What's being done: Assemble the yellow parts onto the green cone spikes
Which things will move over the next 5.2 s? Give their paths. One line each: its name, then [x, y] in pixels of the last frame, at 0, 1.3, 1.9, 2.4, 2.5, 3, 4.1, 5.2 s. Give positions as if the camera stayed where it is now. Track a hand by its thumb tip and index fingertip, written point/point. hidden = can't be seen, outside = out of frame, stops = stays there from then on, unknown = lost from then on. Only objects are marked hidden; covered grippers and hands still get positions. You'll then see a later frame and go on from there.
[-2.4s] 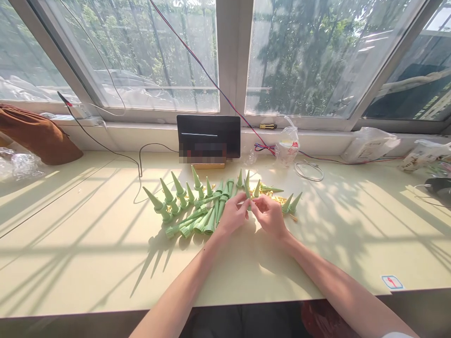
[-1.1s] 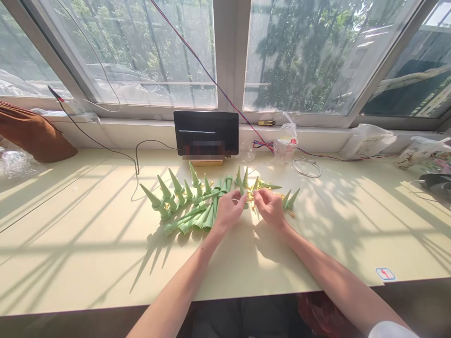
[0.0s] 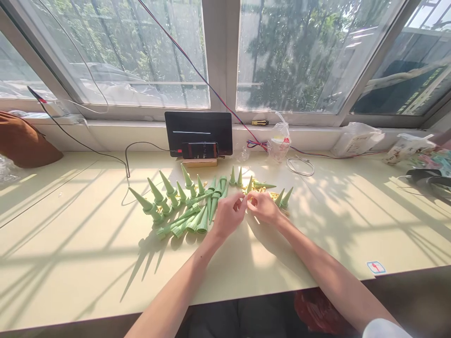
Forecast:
green cone spike: [237, 205] [237, 206] [235, 204] [234, 202] [233, 202] [233, 202] [234, 203] [230, 198]
left hand: [246, 199]/[247, 205] [246, 199]/[244, 209] [245, 197]/[244, 201] [242, 195]/[244, 201] [241, 195]/[243, 201] [241, 194]/[242, 201] [235, 202]/[237, 201] [232, 194]/[238, 193]
right hand: [247, 202]/[249, 206] [248, 193]/[248, 199] [245, 191]/[250, 200] [246, 191]/[249, 200] [245, 192]/[247, 199] [250, 189]/[251, 195] [252, 185]/[254, 193] [249, 187]/[251, 195]

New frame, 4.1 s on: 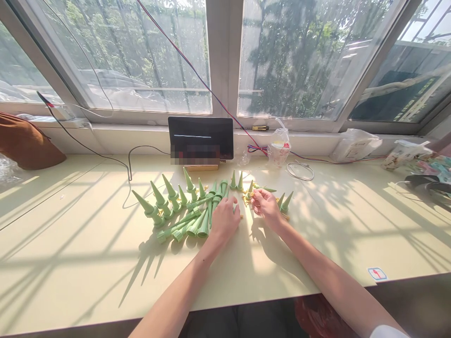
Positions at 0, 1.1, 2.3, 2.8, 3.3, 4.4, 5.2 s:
green cone spike: [235, 207] [231, 202] [229, 198] [232, 196] stops
small yellow part: [249, 195] [245, 199] [240, 203] stops
left hand: [236, 206]/[238, 205] [233, 197]/[239, 197] [235, 195]/[233, 191] [240, 194]/[236, 192] [239, 196]/[234, 191] [239, 195]/[238, 193] [241, 196]/[239, 193]
right hand: [253, 189]/[255, 197] [250, 191]/[252, 199] [242, 201]/[243, 203] [243, 201]/[243, 202] [241, 204]/[241, 202] [241, 203]/[241, 204] [242, 201]/[241, 207]

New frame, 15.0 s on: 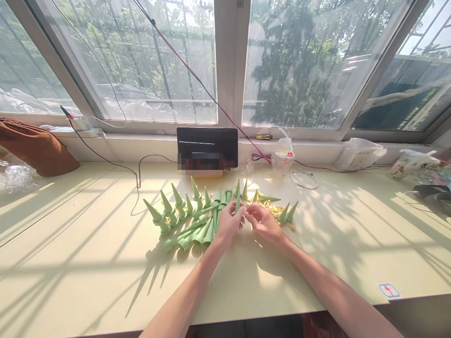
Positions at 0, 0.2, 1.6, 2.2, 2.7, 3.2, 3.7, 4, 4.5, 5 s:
right hand: [245, 215]/[246, 216] [245, 215]/[247, 217] [248, 212]/[251, 221] [249, 209]/[253, 223] [251, 207]/[252, 216] [247, 212]/[247, 215] [247, 213]/[249, 217] [248, 212]/[250, 218] [249, 212]/[251, 220] [249, 211]/[253, 220]

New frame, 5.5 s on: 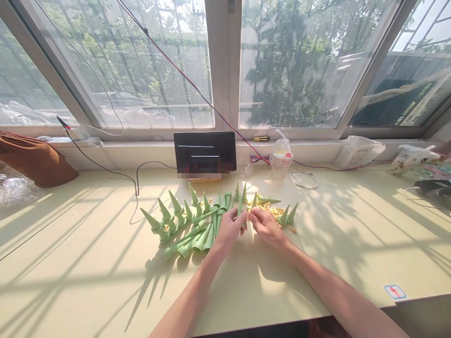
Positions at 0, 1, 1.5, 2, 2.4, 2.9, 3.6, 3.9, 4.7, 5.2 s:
green cone spike: [240, 207] [242, 211] [243, 212] [244, 215] [247, 214] [248, 215] [247, 215] [241, 207] [242, 208] [242, 216]
left hand: [249, 212]/[245, 219] [249, 213]/[247, 220] [249, 214]/[246, 223] [249, 215]/[243, 225] [250, 217]/[245, 225] [249, 218]/[247, 226] [251, 216]/[246, 225] [247, 208]/[245, 220] [249, 210]/[246, 221] [243, 204]/[247, 219]

